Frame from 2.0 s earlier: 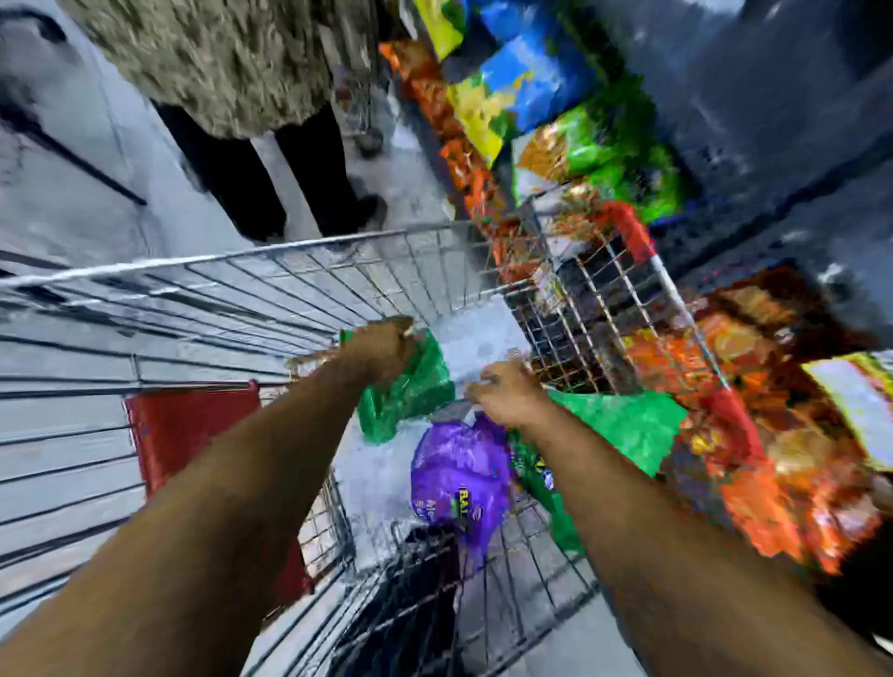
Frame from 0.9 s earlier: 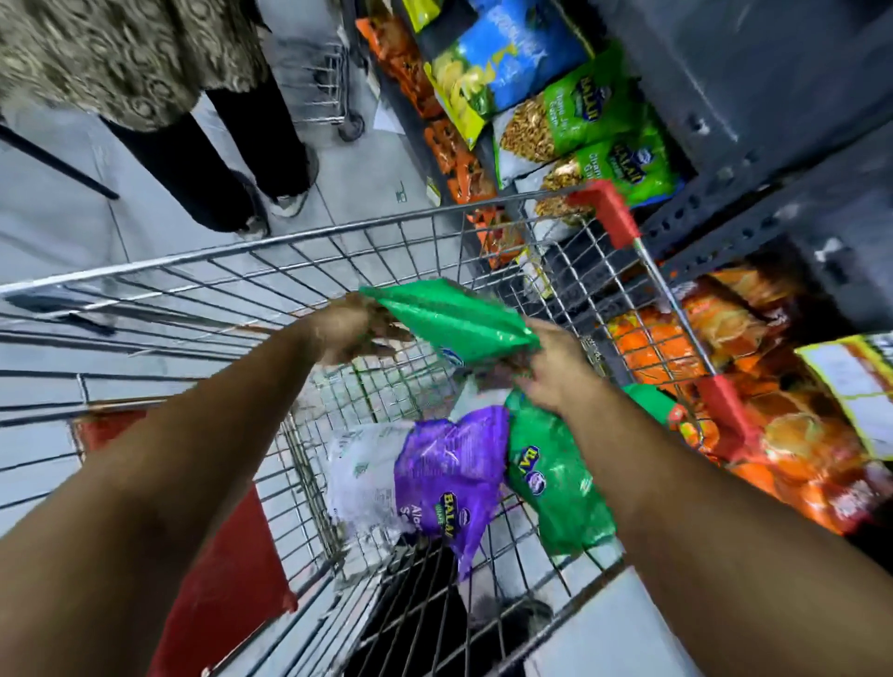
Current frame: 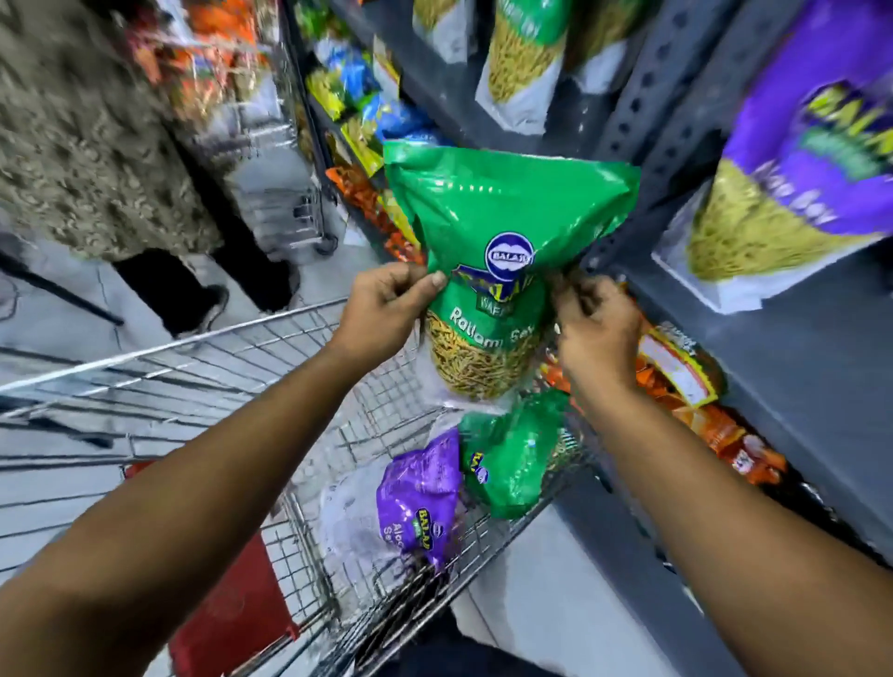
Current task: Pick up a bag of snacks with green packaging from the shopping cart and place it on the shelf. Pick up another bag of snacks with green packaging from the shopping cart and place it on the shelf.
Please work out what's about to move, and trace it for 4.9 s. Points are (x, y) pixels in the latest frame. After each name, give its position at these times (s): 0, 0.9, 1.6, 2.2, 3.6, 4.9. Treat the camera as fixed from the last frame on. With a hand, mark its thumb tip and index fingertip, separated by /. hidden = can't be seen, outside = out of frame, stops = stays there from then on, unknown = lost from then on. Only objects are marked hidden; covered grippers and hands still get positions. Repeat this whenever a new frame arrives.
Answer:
green Ratlami Sev snack bag: (495, 276) outside hidden hidden hidden (820, 394)
green Ratlami Sev snack bag: (505, 449) hidden hidden hidden (496, 454) (613, 256)
left hand: (439, 280)/(433, 310) outside outside outside (499, 507)/(477, 432) (546, 226)/(554, 237)
right hand: (554, 280)/(556, 288) outside unknown

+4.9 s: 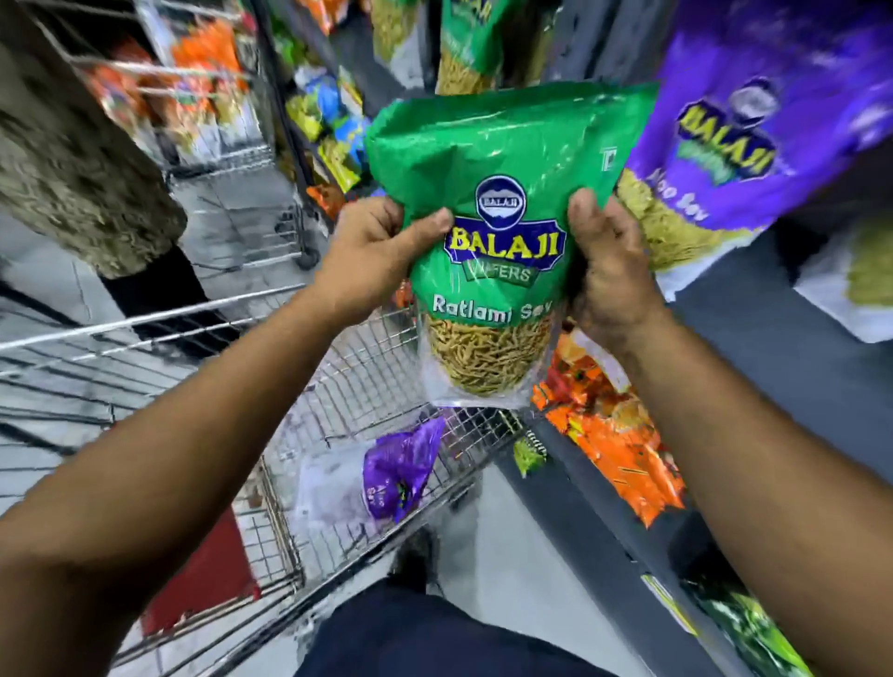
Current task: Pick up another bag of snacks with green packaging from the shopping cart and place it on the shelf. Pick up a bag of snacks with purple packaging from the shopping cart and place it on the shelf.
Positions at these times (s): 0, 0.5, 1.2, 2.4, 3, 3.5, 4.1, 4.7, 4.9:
green Ratlami Sev snack bag: (497, 244) outside outside outside stops
purple Aloo Sev snack bag: (374, 477) (374, 477) (374, 477) (374, 477) (377, 474) (384, 452) (363, 392) (364, 332) (407, 294)
left hand: (448, 223)/(456, 231) outside outside (520, 363)/(510, 325) (334, 515)/(345, 478) (356, 469)/(355, 455) (350, 463)/(347, 436) (361, 403)/(374, 387) (394, 390)/(403, 359)
right hand: (559, 190)/(543, 190) outside outside (741, 490)/(752, 454) (419, 413)/(404, 399) (430, 421)/(424, 422) (412, 409)/(415, 376) (398, 324)/(388, 309) (442, 293)/(437, 272)

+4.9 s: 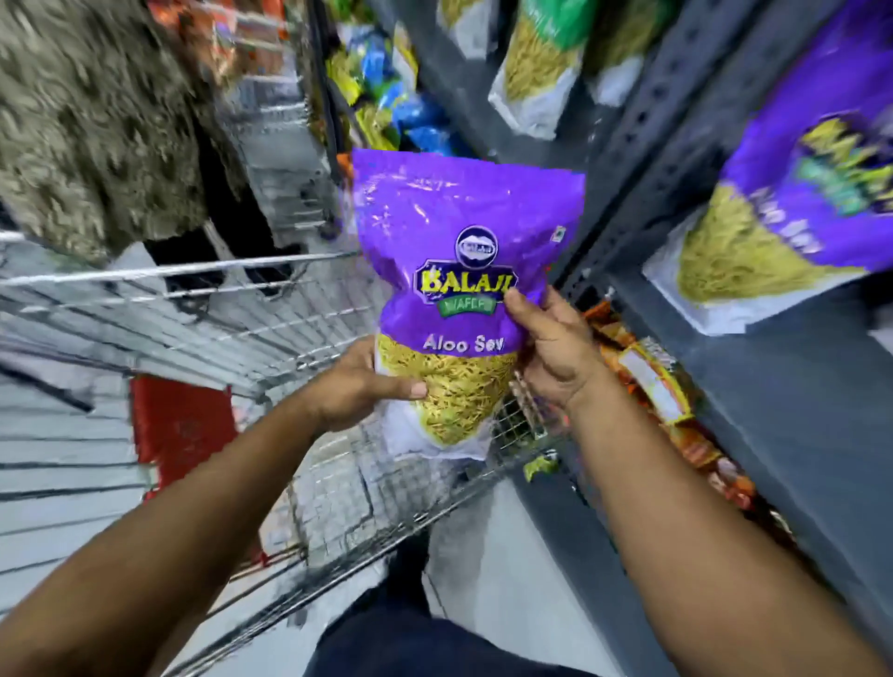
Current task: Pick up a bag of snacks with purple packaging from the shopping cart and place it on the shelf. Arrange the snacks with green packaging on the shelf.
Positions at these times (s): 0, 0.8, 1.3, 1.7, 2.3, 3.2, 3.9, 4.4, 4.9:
purple Aloo Sev snack bag: (460, 300) outside outside outside outside stops
left hand: (434, 403)/(441, 365) (877, 447)/outside (861, 464)/outside (854, 466)/(872, 389) (858, 479)/(872, 398) outside outside outside outside
right hand: (495, 301)/(491, 276) outside outside outside outside outside outside outside outside

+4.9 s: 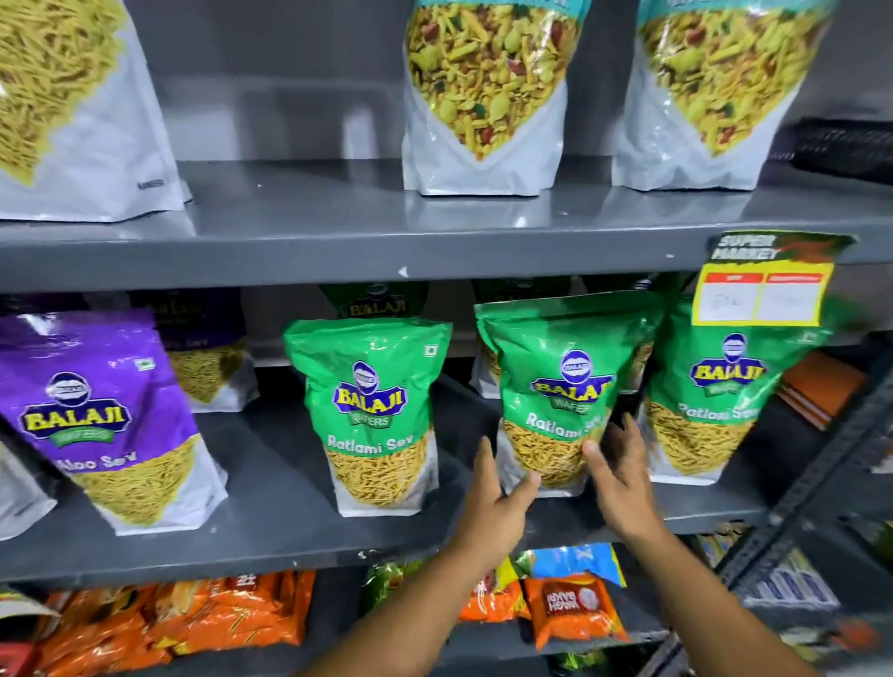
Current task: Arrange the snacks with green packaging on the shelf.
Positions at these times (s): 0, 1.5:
green Ratlami Sev snack bag: (561, 394) (522, 393)
left hand: (539, 474)/(493, 434) (694, 476)/(668, 440)
right hand: (586, 442)/(616, 414) (725, 441)/(743, 406)

